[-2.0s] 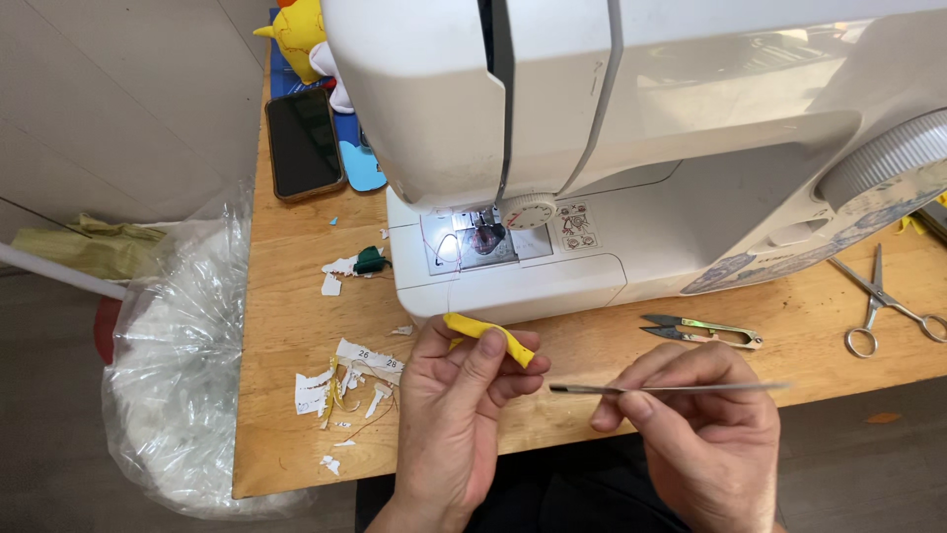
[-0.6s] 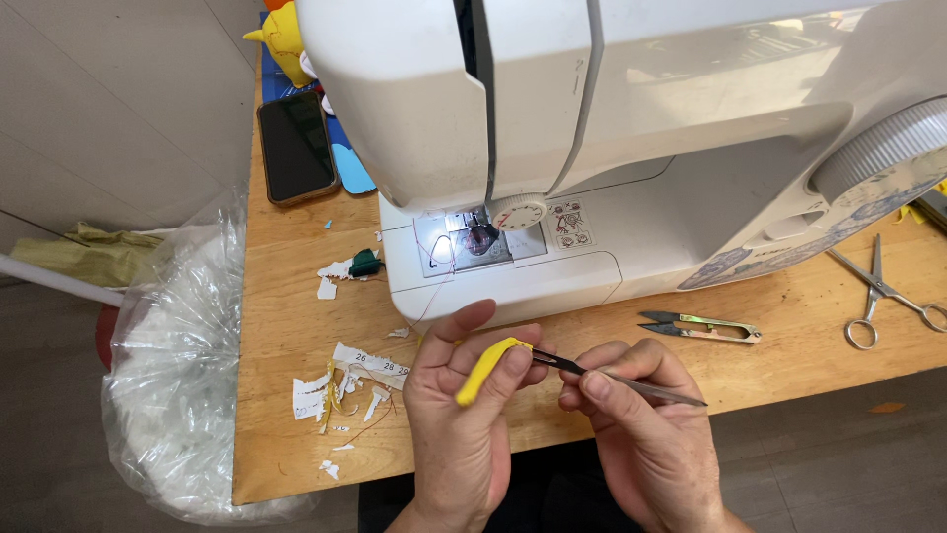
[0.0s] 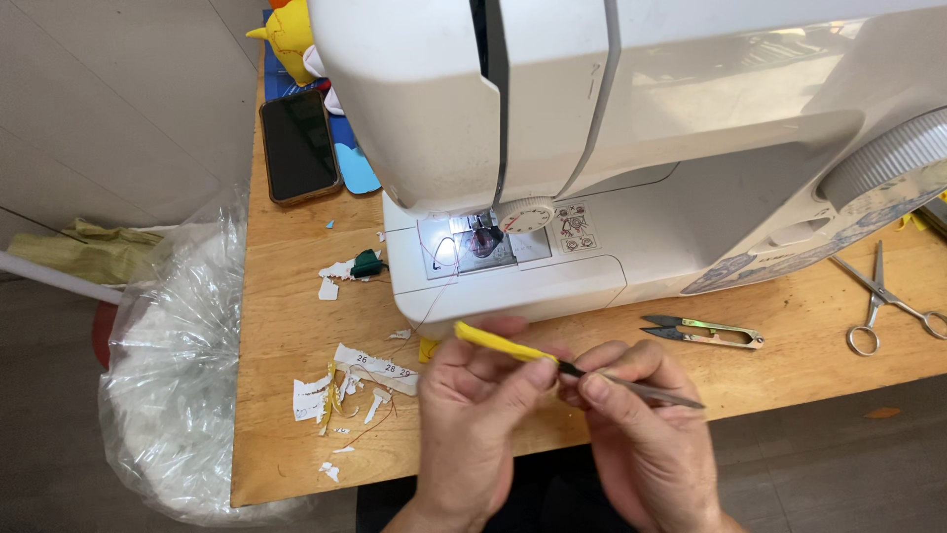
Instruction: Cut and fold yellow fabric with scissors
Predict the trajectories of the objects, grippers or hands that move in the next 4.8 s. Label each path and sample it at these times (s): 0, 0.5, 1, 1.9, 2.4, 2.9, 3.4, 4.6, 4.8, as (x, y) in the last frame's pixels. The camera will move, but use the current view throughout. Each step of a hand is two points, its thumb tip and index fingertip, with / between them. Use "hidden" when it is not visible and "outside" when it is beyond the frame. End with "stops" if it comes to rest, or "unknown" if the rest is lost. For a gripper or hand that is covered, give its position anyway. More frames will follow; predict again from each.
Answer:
narrow yellow fabric tube: (503, 345) (480, 332) (521, 358) (524, 356) (521, 352) (508, 353) (458, 362) (401, 375) (401, 375)
yellow fabric strip with red stitching: (426, 349) (426, 349) (426, 349) (426, 349) (426, 349) (426, 349) (426, 349) (532, 400) (555, 440)
flat metal turning tool: (621, 385) (551, 372) hidden hidden hidden hidden (546, 389) (671, 370) (691, 365)
left hand: (546, 366)/(524, 330) (509, 351)/(508, 335) (511, 346)/(518, 336) (515, 341)/(534, 340) (518, 342)/(533, 345) (507, 353)/(505, 338) (437, 353)/(435, 344) (529, 406)/(522, 391) (552, 417)/(538, 365)
right hand: (591, 388)/(607, 390) (572, 393)/(561, 383) (566, 400)/(556, 392) (568, 403)/(559, 395) (569, 399)/(559, 393) (561, 399)/(549, 390) (572, 402)/(536, 376) (658, 388)/(653, 383) (673, 377)/(666, 381)

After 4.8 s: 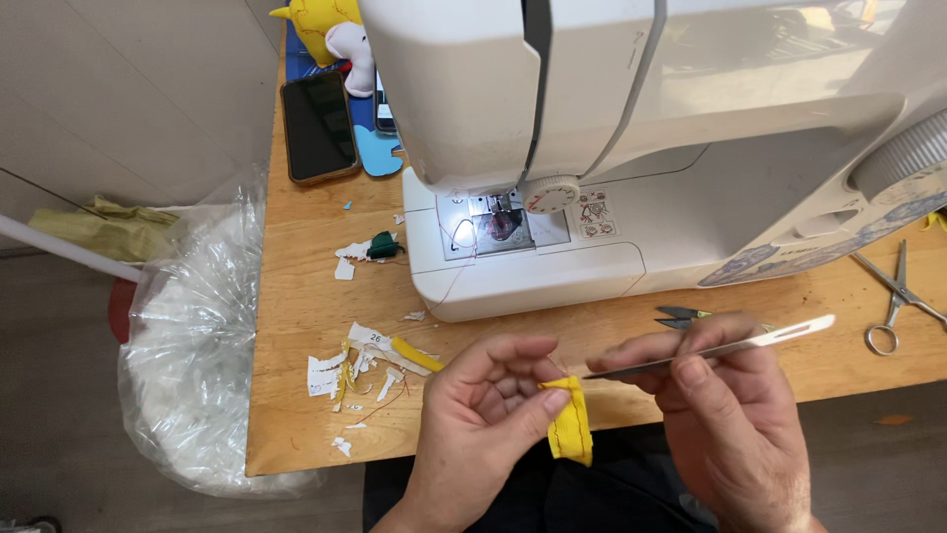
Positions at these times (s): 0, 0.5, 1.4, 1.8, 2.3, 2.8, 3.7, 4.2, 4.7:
yellow fabric strip with red stitching: (570, 420) (583, 390) (552, 373) (576, 342) (571, 343) (570, 341) (580, 343) (569, 337) (587, 346)
flat metal turning tool: (710, 352) (660, 321) (633, 335) (658, 347) (648, 343) (651, 328) (644, 327) (659, 339) (670, 318)
left hand: (565, 401)/(554, 348) (578, 398)/(558, 301) (561, 380)/(566, 373) (563, 362)/(554, 357) (559, 364)/(573, 359) (561, 355)/(564, 366) (574, 356)/(570, 361) (555, 343)/(560, 345) (565, 352)/(568, 353)
right hand: (692, 364)/(683, 368) (637, 383)/(608, 349) (595, 385)/(584, 371) (590, 377)/(592, 367) (592, 378)/(588, 364) (591, 367)/(590, 361) (597, 357)/(602, 362) (664, 380)/(625, 360) (657, 355)/(637, 354)

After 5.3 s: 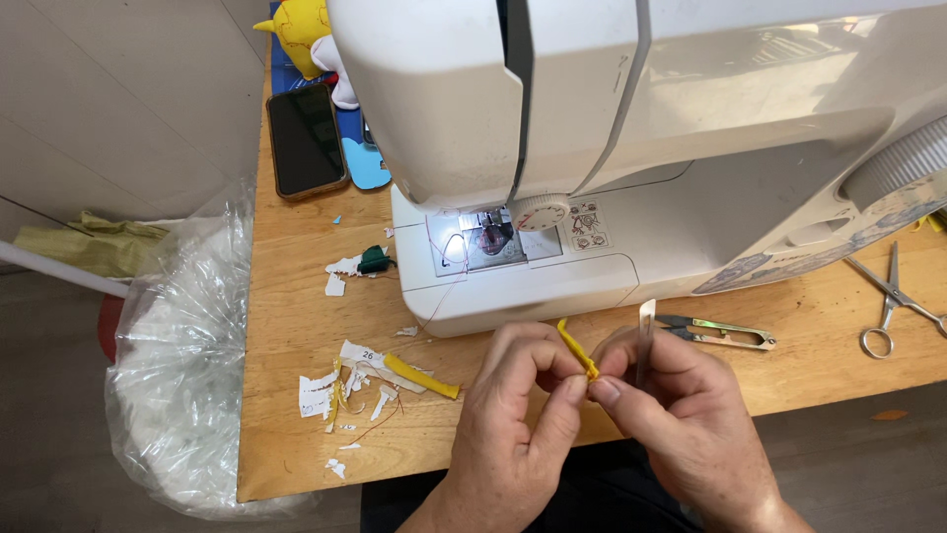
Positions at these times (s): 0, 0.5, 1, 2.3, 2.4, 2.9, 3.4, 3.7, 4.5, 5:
yellow fabric strip with red stitching: (577, 349) (587, 358) (580, 346) (539, 345) (533, 337) (529, 340) (501, 342) (520, 347) (550, 338) (546, 330)
flat metal turning tool: (644, 341) (640, 340) (676, 353) (589, 384) (588, 380) (592, 396) hidden hidden hidden hidden
left hand: (575, 379)/(574, 382) (589, 381)/(579, 375) (590, 385)/(574, 367) (569, 373)/(563, 368) (576, 382)/(563, 364) (541, 379)/(580, 334) (540, 357)/(534, 358) (551, 367)/(536, 366) (552, 359)/(557, 353) (555, 353)/(552, 354)
right hand: (599, 383)/(606, 386) (601, 375)/(611, 381) (601, 370)/(618, 376) (611, 401)/(569, 348) (606, 397)/(568, 347) (603, 388)/(577, 342) (562, 383)/(552, 363) (560, 375)/(549, 362) (582, 374)/(574, 342) (576, 360)/(576, 342)

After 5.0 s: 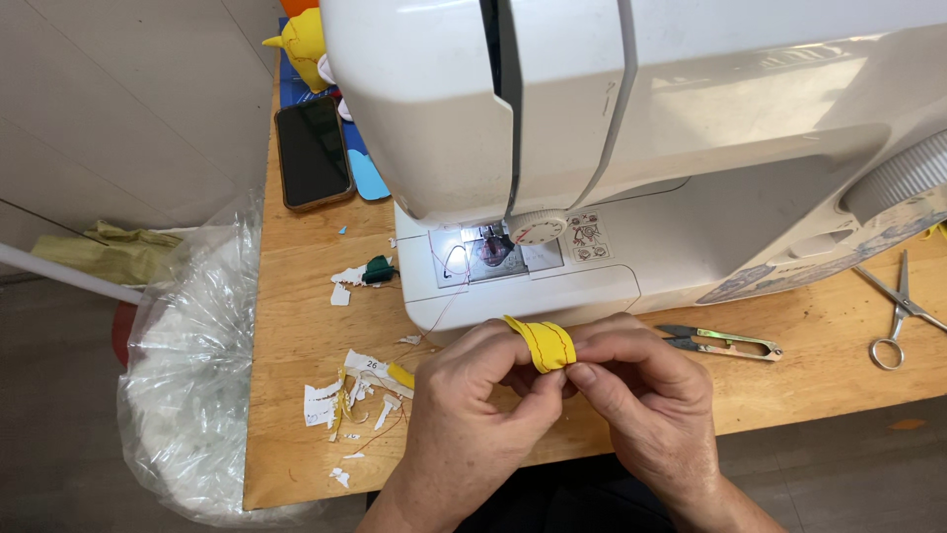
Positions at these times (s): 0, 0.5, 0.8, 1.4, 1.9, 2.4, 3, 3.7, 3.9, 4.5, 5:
yellow fabric strip with red stitching: (546, 343) (546, 338) (549, 337) (557, 335) (568, 335) (574, 338) (587, 339) (581, 334) (588, 333) (584, 338) (579, 344)
left hand: (555, 366)/(551, 368) (546, 362)/(550, 363) (545, 362)/(549, 364) (549, 355)/(552, 364) (551, 354)/(566, 357) (588, 360)/(564, 351) (582, 354)/(588, 347) (574, 353)/(576, 343) (578, 351)/(587, 349) (569, 357)/(572, 358) (566, 368)/(567, 357)
right hand: (577, 373)/(576, 356) (579, 356)/(577, 348) (576, 358)/(571, 350) (577, 364)/(579, 348) (584, 358)/(586, 346) (588, 360)/(590, 348) (607, 365)/(600, 349) (602, 362)/(592, 351) (608, 363)/(600, 349) (599, 372)/(593, 342) (585, 366)/(577, 353)

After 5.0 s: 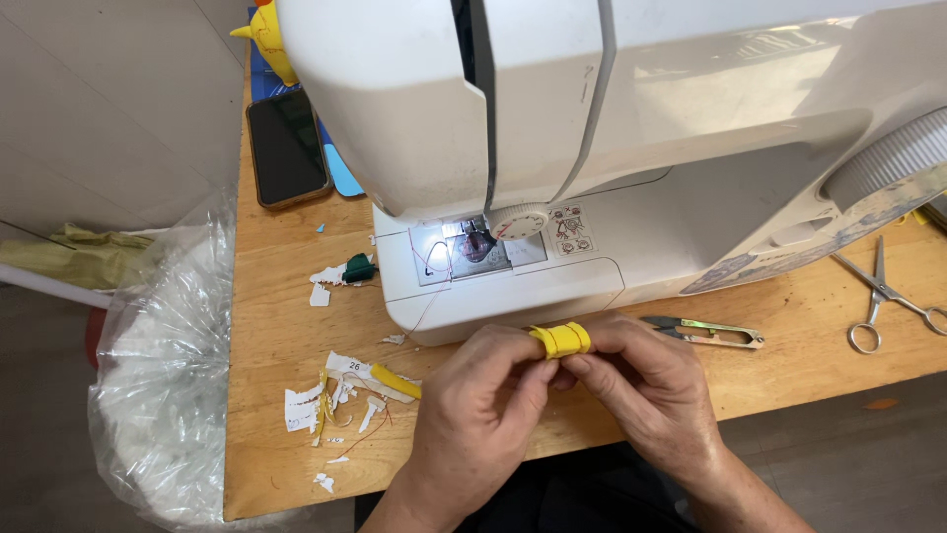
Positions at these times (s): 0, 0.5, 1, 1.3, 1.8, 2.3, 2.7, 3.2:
yellow fabric strip with red stitching: (562, 341) (549, 334) (556, 339) (570, 358) (556, 357) (504, 389) (512, 347) (533, 332)
left hand: (549, 366)/(550, 354) (552, 356)/(548, 346) (554, 366)/(547, 348) (552, 369)/(553, 358) (546, 367)/(547, 357) (525, 380)/(532, 379) (521, 381)/(519, 386) (552, 412)/(550, 408)
right hand: (569, 362)/(561, 350) (565, 373)/(560, 344) (550, 372)/(548, 358) (560, 376)/(555, 344) (536, 374)/(534, 376) (530, 378)/(519, 354) (539, 406)/(537, 412) (566, 409)/(569, 429)

